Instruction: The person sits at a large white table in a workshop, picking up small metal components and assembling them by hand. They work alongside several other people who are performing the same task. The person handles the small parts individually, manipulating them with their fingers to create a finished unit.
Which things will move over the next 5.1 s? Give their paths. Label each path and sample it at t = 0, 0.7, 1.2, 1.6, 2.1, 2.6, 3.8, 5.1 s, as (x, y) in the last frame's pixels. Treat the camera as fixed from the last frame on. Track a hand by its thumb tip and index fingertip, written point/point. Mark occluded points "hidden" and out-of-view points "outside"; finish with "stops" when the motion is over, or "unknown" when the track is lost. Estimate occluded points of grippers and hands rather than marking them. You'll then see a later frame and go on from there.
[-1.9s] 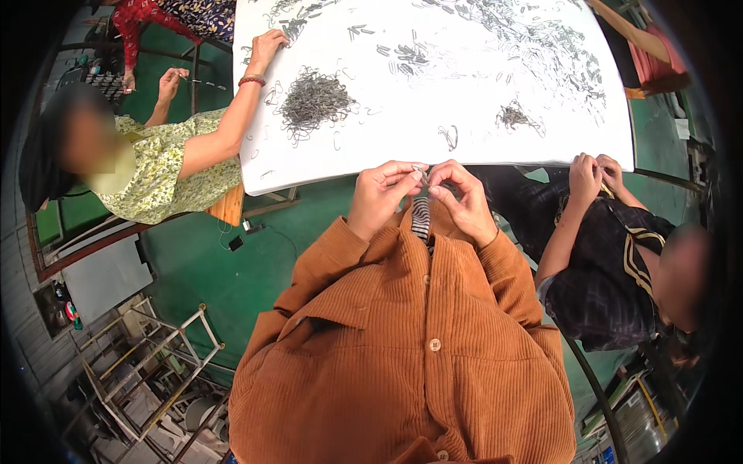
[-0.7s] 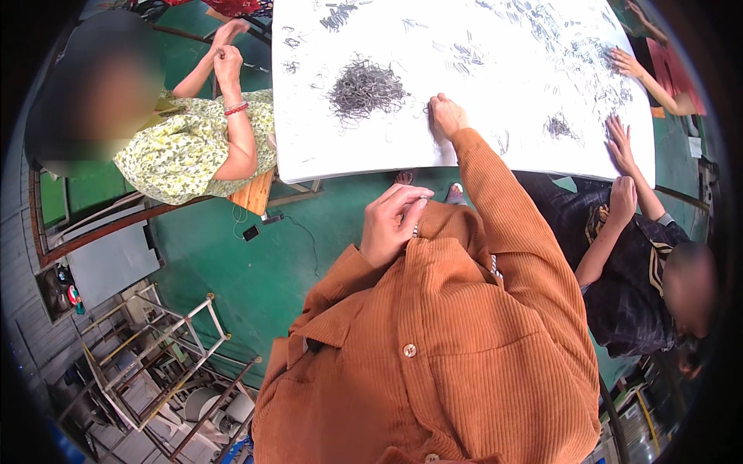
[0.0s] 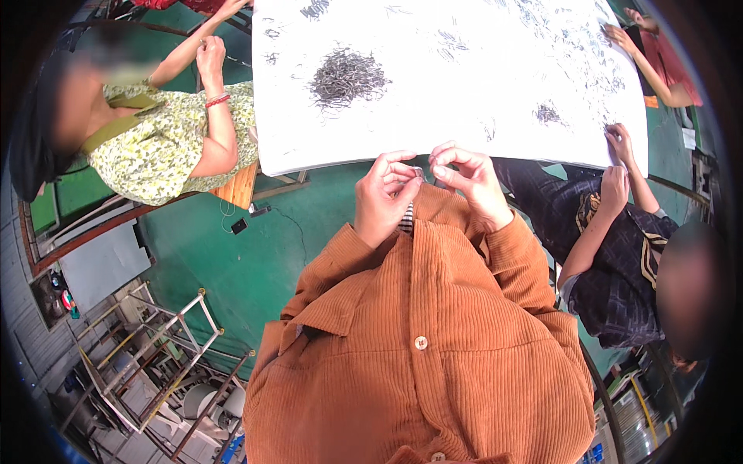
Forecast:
metal link chain: (418, 174) (453, 166) (463, 194) (461, 190) (460, 182) (451, 169) (398, 175) (393, 165)
flat shiny metal link: hidden hidden hidden hidden (444, 62) (448, 155) hidden hidden
small wire hook: hidden hidden hidden hidden hidden hidden (412, 94) (394, 160)
left hand: (418, 181)/(411, 155) (421, 108)/(432, 98) (438, 68)/(437, 54) (444, 68)/(442, 60) (443, 74)/(447, 66) (444, 159)/(446, 146) (394, 179)/(396, 171) (387, 169)/(385, 159)
right hand: (436, 168)/(435, 169) (459, 175)/(462, 173) (469, 196)/(472, 192) (467, 200)/(471, 198) (467, 187)/(470, 186) (459, 176)/(463, 172) (415, 103)/(415, 100) (400, 171)/(406, 166)

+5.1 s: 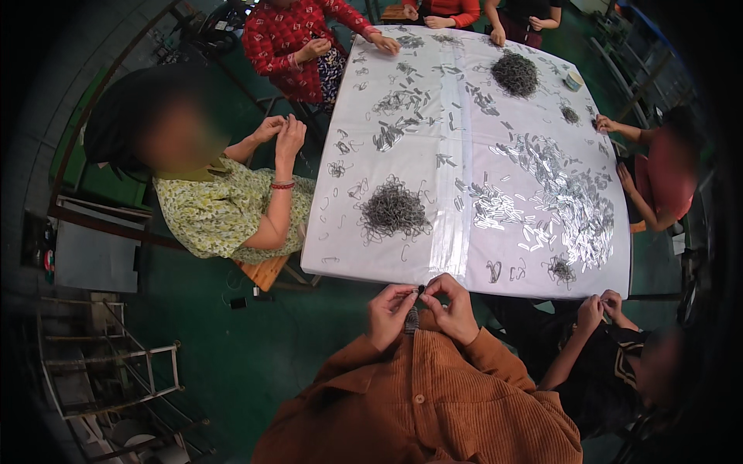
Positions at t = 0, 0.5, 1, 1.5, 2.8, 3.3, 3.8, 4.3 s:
metal link chain: (419, 293) (431, 292) (457, 300) (457, 298) (433, 306) (423, 308) (410, 307) (415, 307)
flat shiny metal link: hidden hidden (456, 201) (468, 252) (431, 305) hidden hidden hidden
small wire hook: hidden hidden hidden hidden (410, 257) (403, 251) (419, 267) (417, 300)
left hand: (413, 296)/(414, 288) (420, 298)/(419, 269) (448, 209)/(455, 207) (459, 258)/(465, 252) (427, 310)/(430, 302) (416, 313)/(420, 305) (406, 311)/(409, 303) (412, 311)/(410, 291)
right hand: (425, 299)/(430, 296) (438, 299)/(442, 297) (456, 316)/(460, 315) (462, 305)/(465, 304) (439, 312)/(438, 308) (402, 251)/(408, 251) (421, 274)/(421, 276) (422, 302)/(425, 303)

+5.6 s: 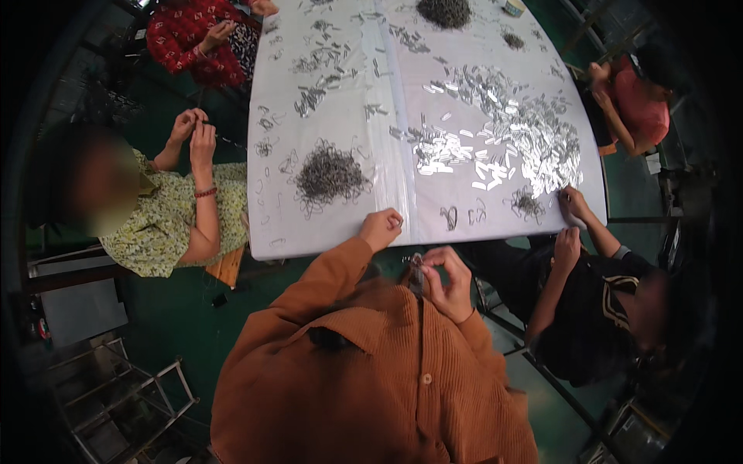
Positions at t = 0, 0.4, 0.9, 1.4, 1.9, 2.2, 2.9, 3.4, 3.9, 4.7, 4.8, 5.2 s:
metal link chain: (414, 262) (408, 263) (385, 274) (349, 264) (364, 273) (380, 286) (417, 278) (423, 263) (417, 253) (384, 251) (382, 252) (358, 252)
flat shiny metal link: (401, 222) (404, 251) hidden hidden hidden hidden hidden hidden hidden hidden hidden hidden
small wire hook: hidden hidden hidden (366, 164) (396, 195) (401, 266) (422, 274) hidden hidden hidden hidden hidden
flat shiny metal link: hidden hidden hidden hidden hidden hidden hidden (427, 152) (433, 203) (381, 245) (379, 247) (354, 246)
left hand: (395, 226)/(397, 220) (401, 257)/(399, 245) (379, 276)/(378, 270) (351, 276)/(351, 270) (357, 282)/(355, 275) (373, 286)/(370, 279) (407, 276)/(407, 265) (421, 161)/(426, 161) (430, 207)/(432, 201) (380, 251)/(379, 242) (377, 252)/(377, 243) (352, 251)/(351, 243)
right hand: (427, 265)/(430, 265) (415, 267)/(418, 264) (399, 247)/(394, 247) (369, 157)/(372, 153) (405, 193)/(399, 188) (407, 263)/(406, 264) (423, 286)/(430, 285) (424, 284)/(428, 283) (426, 263)/(430, 261) (396, 259)/(395, 256) (394, 259)/(393, 256) (371, 257)/(369, 254)

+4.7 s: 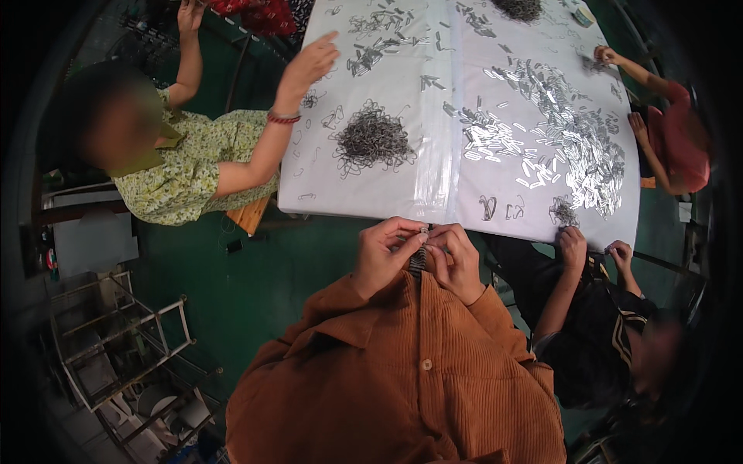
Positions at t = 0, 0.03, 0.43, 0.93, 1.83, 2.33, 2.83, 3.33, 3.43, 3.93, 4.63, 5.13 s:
metal link chain: (424, 235) (422, 237) (398, 233) (381, 233) (328, 241) (318, 244) (343, 253) (362, 259) (360, 257) (352, 252) (361, 243) (351, 243)
flat shiny metal link: (423, 230) (420, 231) (395, 226) hidden hidden hidden hidden hidden hidden hidden hidden hidden
left hand: (420, 236)/(421, 226) (418, 236)/(419, 226) (392, 231)/(393, 222) (372, 253)/(374, 248) (300, 258)/(296, 250) (286, 260)/(282, 253) (323, 267)/(318, 262) (344, 268)/(341, 263) (345, 268)/(342, 263) (346, 267)/(343, 260) (353, 253)/(351, 247) (351, 255)/(349, 248)
right hand: (434, 246)/(434, 243) (432, 246)/(432, 243) (410, 240)/(409, 236) (419, 112)/(411, 108) (505, 204)/(506, 206) (498, 192)/(499, 190) (427, 154)/(428, 153) (399, 152)/(402, 152) (400, 151)/(402, 151) (392, 143)/(396, 144) (389, 160)/(392, 148) (442, 132)/(441, 129)

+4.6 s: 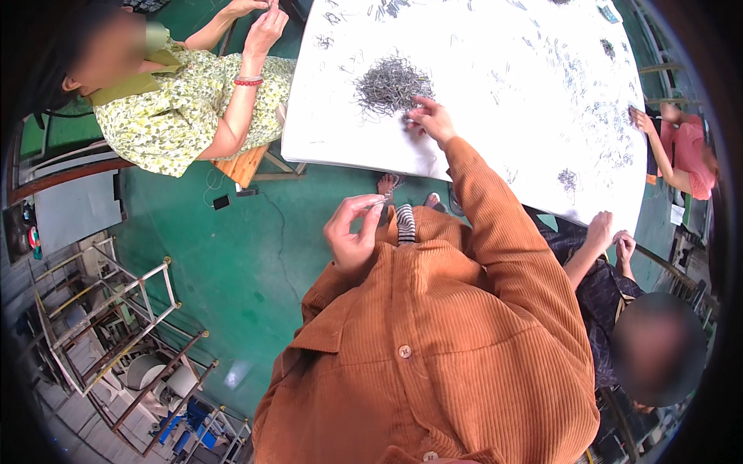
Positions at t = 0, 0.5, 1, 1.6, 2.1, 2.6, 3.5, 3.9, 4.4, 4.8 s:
metal link chain: (387, 196) (375, 195) (381, 207) (382, 202) (384, 205) (396, 217) (449, 216) (470, 229) (481, 225) (473, 216)
small wire hook: hidden hidden hidden (427, 95) (430, 87) (423, 143) (451, 208) hidden hidden hidden
flat shiny metal link: hidden hidden hidden hidden hidden hidden hidden hidden (489, 106) (490, 156)
left hand: (376, 206)/(375, 199) (373, 209)/(373, 200) (375, 220)/(373, 212) (379, 218)/(379, 211) (372, 214)/(369, 207) (389, 225)/(384, 212) (444, 220)/(433, 199) (458, 161)/(465, 154) (485, 124)/(487, 123) (485, 165)/(490, 155)
right hand: (409, 114)/(411, 103) (466, 94)/(464, 91) (422, 111)/(422, 108) (429, 96)/(429, 94) (434, 88)/(431, 87) (428, 142)/(424, 145) (455, 211)/(456, 210) (474, 234)/(478, 232) (479, 233)/(482, 232) (476, 225)/(479, 223)

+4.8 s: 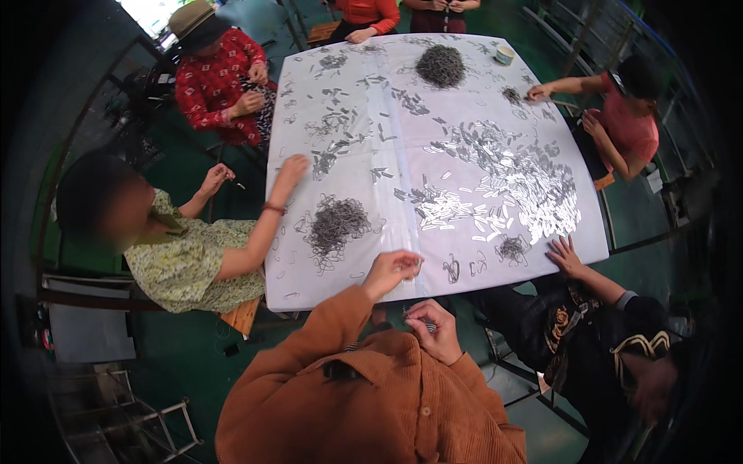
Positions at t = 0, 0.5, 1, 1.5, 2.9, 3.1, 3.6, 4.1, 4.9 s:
metal link chain: (406, 314) (394, 317) (375, 320) (343, 322) (337, 316) (342, 321) (346, 343) (339, 343) (341, 362)
flat shiny metal link: (419, 261) (391, 307) (371, 315) hidden hidden hidden hidden hidden hidden
small wire hook: hidden hidden hidden (328, 269) (347, 308) (394, 295) hidden hidden hidden
small wire hook: hidden hidden hidden hidden hidden hidden hidden (342, 255) (348, 356)
left hand: (417, 270)/(420, 260) (389, 313)/(389, 303) (369, 319)/(368, 311) (347, 335)/(346, 328) (335, 321)/(338, 313) (339, 323)/(342, 316) (341, 345)/(344, 341) (334, 345)/(337, 342) (339, 355)/(344, 347)
right hand: (411, 320)/(413, 318) (401, 320)/(404, 317) (383, 324)/(383, 319) (331, 270)/(331, 268) (355, 307)/(352, 309) (396, 289)/(395, 289) (346, 273)/(346, 271) (344, 267)/(343, 263) (349, 364)/(351, 364)

